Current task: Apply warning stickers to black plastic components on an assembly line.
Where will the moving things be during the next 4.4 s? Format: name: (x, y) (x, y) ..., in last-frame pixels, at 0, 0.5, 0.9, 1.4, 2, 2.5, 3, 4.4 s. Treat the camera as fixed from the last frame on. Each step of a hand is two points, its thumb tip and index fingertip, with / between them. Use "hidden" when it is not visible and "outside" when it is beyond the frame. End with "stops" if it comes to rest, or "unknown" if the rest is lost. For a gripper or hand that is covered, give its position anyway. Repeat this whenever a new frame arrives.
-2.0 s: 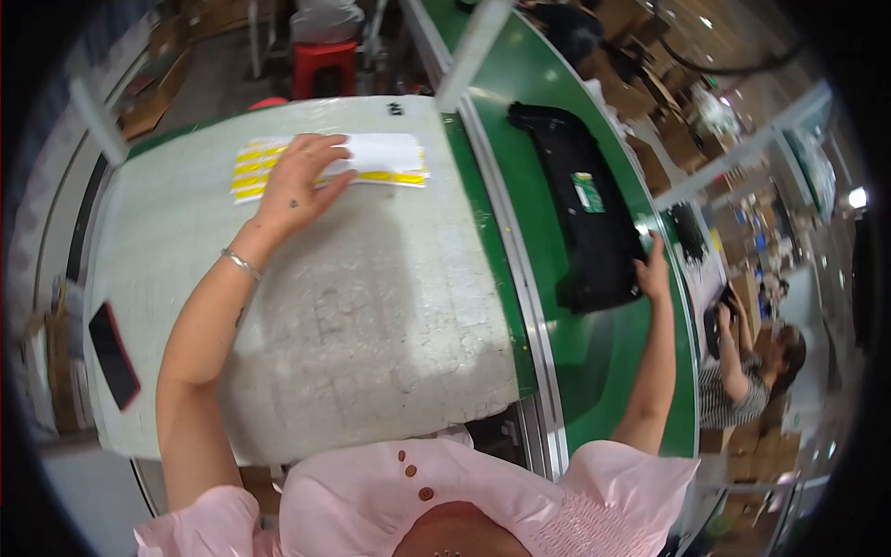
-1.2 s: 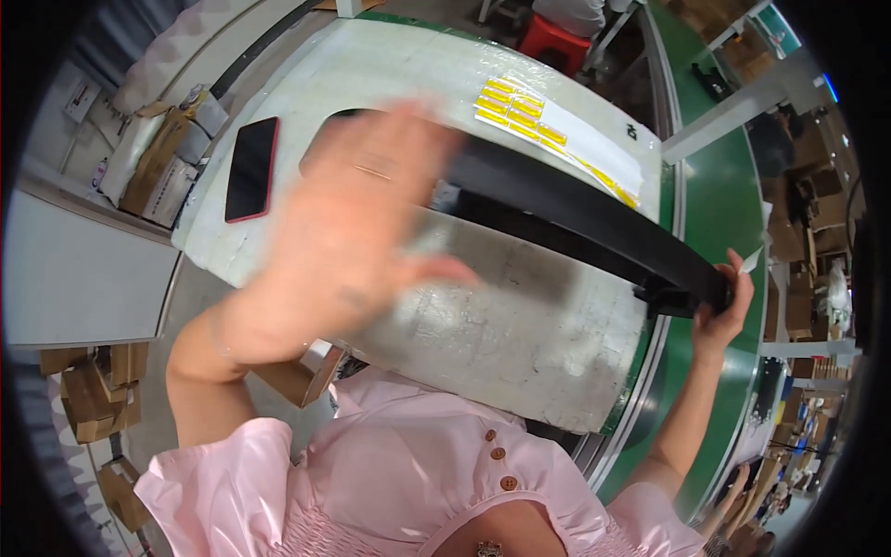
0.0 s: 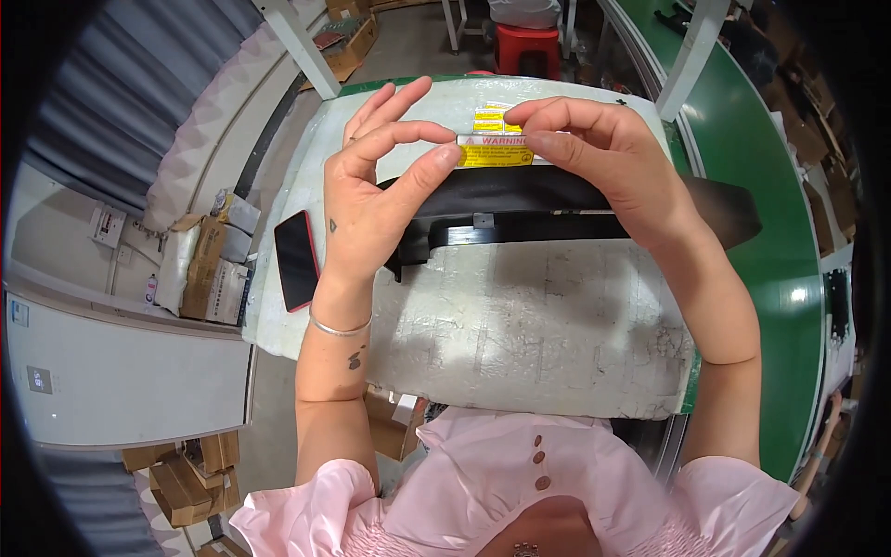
long black plastic housing: (550, 202) (550, 202) (550, 202) (550, 202) (550, 202) (550, 202) (550, 202) (499, 220)
yellow warning sticker: (494, 150) (482, 157) (481, 160) (485, 205) (487, 231) (487, 236) (487, 237) (475, 185)
left hand: (450, 154)/(450, 136) (447, 155)/(443, 155) (450, 157)/(443, 156) (459, 202)/(439, 196) (458, 225)/(440, 222) (459, 227)/(442, 229) (458, 229)/(437, 230) (444, 208)/(470, 192)
right hand: (535, 134)/(525, 146) (524, 143)/(517, 110) (500, 139)/(506, 148) (512, 188)/(530, 191) (510, 217)/(540, 221) (515, 225)/(539, 225) (514, 225)/(538, 226) (522, 205)/(493, 185)

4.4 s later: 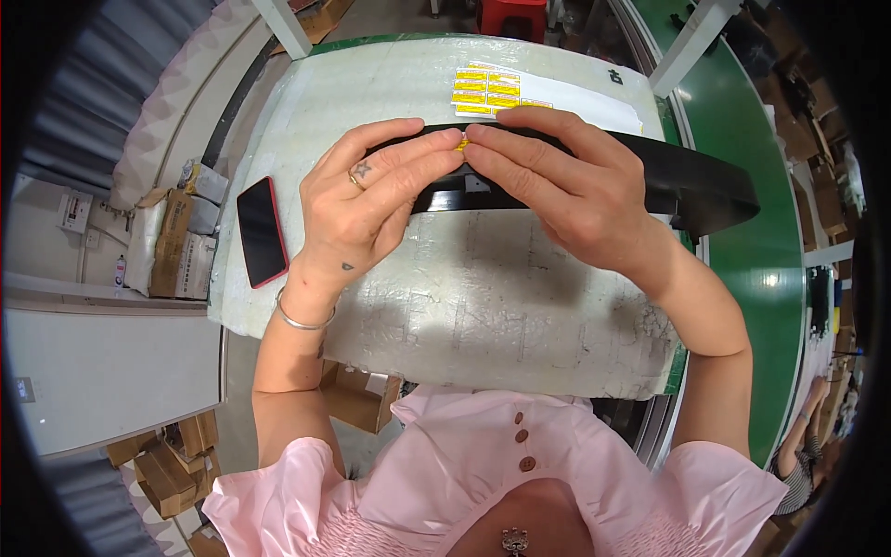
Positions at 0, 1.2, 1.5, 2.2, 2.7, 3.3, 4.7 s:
long black plastic housing: (508, 188) (770, 354) (771, 363) (786, 358) (786, 358) hidden hidden
yellow warning sticker: hidden (554, 102) (554, 102) hidden hidden (554, 63) (577, 68)
partly used white sheet of yellow stickers: (546, 97) (546, 97) (575, 97) (557, 92) (550, 99) (577, 60) (598, 60)
left hand: (425, 170)/(457, 151) (477, 111)/(470, 104) (554, 115)/(556, 79) (544, 109)/(537, 84) (548, 100)/(547, 85) (530, 63)/(553, 44) (580, 96)/(577, 45)
right hand: (516, 169)/(485, 144) (784, 365)/(788, 362) (795, 319)/(803, 311) (559, 109)/(564, 84) (562, 104)/(564, 82) (573, 81)/(589, 52) (604, 78)/(606, 69)

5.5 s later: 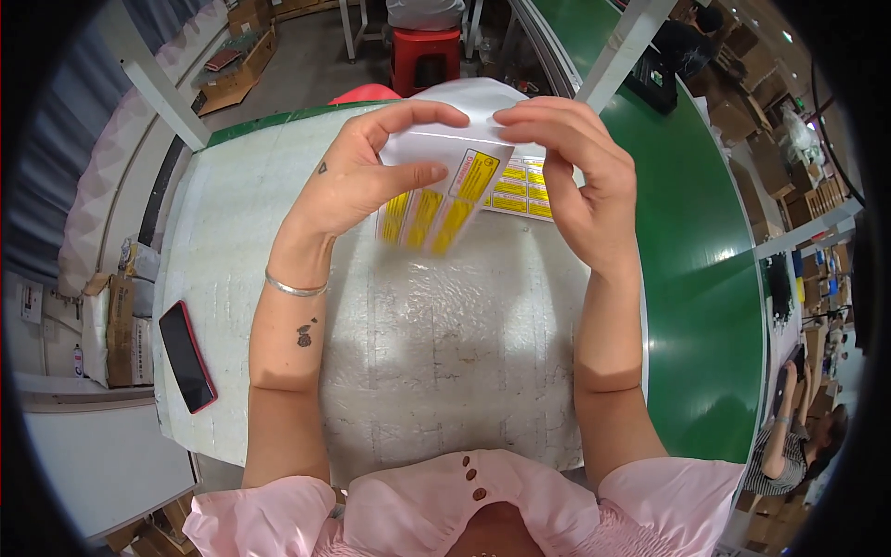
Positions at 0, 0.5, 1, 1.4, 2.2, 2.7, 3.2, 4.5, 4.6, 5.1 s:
long black plastic housing: (651, 79) (651, 79) (651, 79) (651, 79) (676, 99) (688, 183) (685, 296) (417, 337) stops
yellow warning sticker: (475, 175) (471, 171) (452, 172) (586, 121) (676, 99) (736, 232) (727, 276) (568, 220) (535, 228) (356, 242)
partly used white sheet of yellow stickers: (448, 150) (435, 166) (418, 174) (377, 141) (439, 153) (428, 151) stops
left hand: (447, 176)/(458, 125) (454, 158)/(453, 132) (433, 145)/(435, 122) (374, 122)/(377, 103) (452, 189)/(469, 177) (471, 253)/(482, 230) (547, 354)/(571, 342) (291, 255)/(287, 227) (296, 257)/(290, 238) (315, 275)/(303, 255)
right hand: (518, 162)/(511, 142) (483, 156)/(482, 141) (463, 154)/(459, 129) (475, 162)/(474, 149) (650, 122)/(675, 104) (713, 246)/(740, 239) (713, 314)/(737, 278) (610, 333)/(599, 223) (603, 340)/(568, 224) (439, 323)/(385, 228)

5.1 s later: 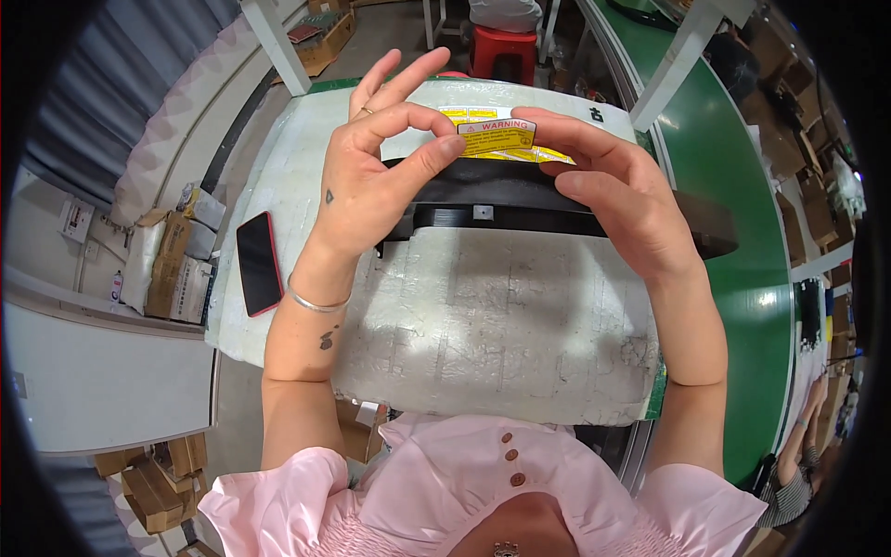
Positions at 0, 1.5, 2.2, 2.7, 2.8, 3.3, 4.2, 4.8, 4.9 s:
long black plastic housing: (529, 199) (529, 199) (529, 199) (529, 199) (529, 199) (529, 199) (522, 200) (758, 260) (761, 299)
yellow warning sticker: (497, 136) (486, 196) (493, 199) (495, 199) (493, 200) (488, 194) (491, 176) hidden hidden
left hand: (465, 151)/(455, 138) (459, 192)/(446, 187) (464, 197)/(447, 190) (463, 196)/(447, 191) (463, 196)/(446, 191) (456, 184)/(444, 176) (446, 192)/(463, 177) (480, 123)/(476, 114) (489, 135)/(484, 133)
right hand: (558, 181)/(522, 128) (513, 182)/(533, 190) (519, 184)/(538, 197) (517, 185)/(537, 196) (516, 185)/(538, 195) (528, 178)/(549, 179) (535, 198)/(511, 161) (793, 210)/(797, 195) (794, 280)/(800, 269)

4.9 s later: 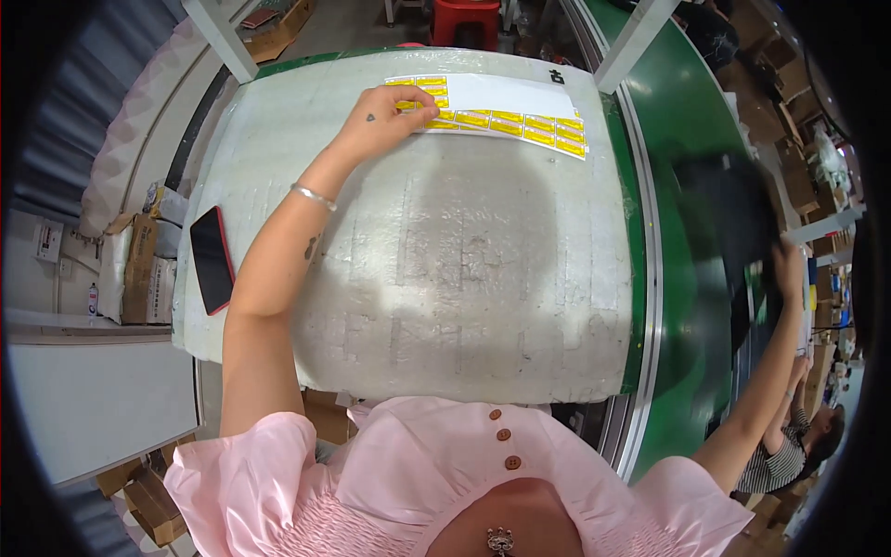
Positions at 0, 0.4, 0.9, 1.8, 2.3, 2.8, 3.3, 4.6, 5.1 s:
long black plastic housing: (745, 272) (741, 369) outside stops
yellow warning sticker: hidden hidden hidden hidden (600, 79) (601, 59) (569, 85) (586, 82) (458, 104)
partly used white sheet of yellow stickers: (480, 95) (490, 92) (510, 124) (454, 88) (479, 117) (506, 84) (515, 120) stops
left hand: (439, 103)/(435, 101) (448, 106)/(438, 73) (492, 115)/(510, 74) (378, 52)/(369, 31) (459, 95)/(468, 98) (473, 56)/(482, 60) (512, 66)/(510, 67) (498, 58)/(494, 63) (519, 231)/(490, 222)
right hand: (781, 254)/(786, 244) (756, 370)/(764, 365) (623, 168)/(624, 146) (508, 142)/(507, 130) (637, 85)/(623, 84) (631, 79)/(627, 74) (595, 90)/(591, 91) (625, 79)/(601, 84) (519, 143)/(501, 107)

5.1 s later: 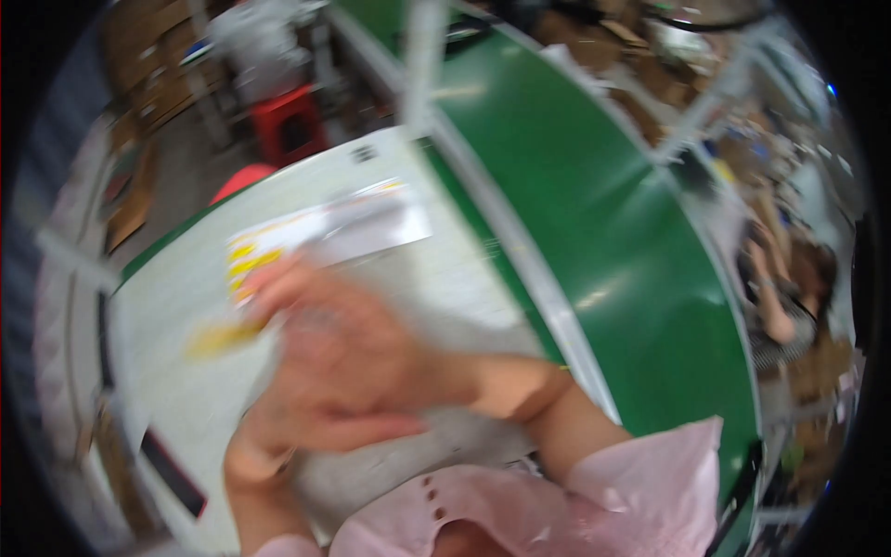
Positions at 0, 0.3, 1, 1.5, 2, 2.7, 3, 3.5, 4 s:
yellow warning sticker: (223, 338) (183, 362) hidden hidden (180, 330) (190, 317) (190, 316) (194, 310) (188, 323)
left hand: (350, 379)/(325, 385) (436, 333)/(423, 331) (412, 376)/(409, 365) (384, 412)/(389, 402) (369, 455)/(379, 446) (412, 453)/(446, 443) (407, 454)/(421, 443) (396, 437)/(411, 426) (401, 441)/(421, 429)
right hand: (285, 336)/(258, 309) (267, 440)/(205, 351) (266, 461)/(195, 354) (264, 457)/(197, 361) (295, 429)/(227, 345) (287, 431)/(228, 320) (284, 430)/(226, 322) (294, 415)/(228, 323) (285, 426)/(229, 327)

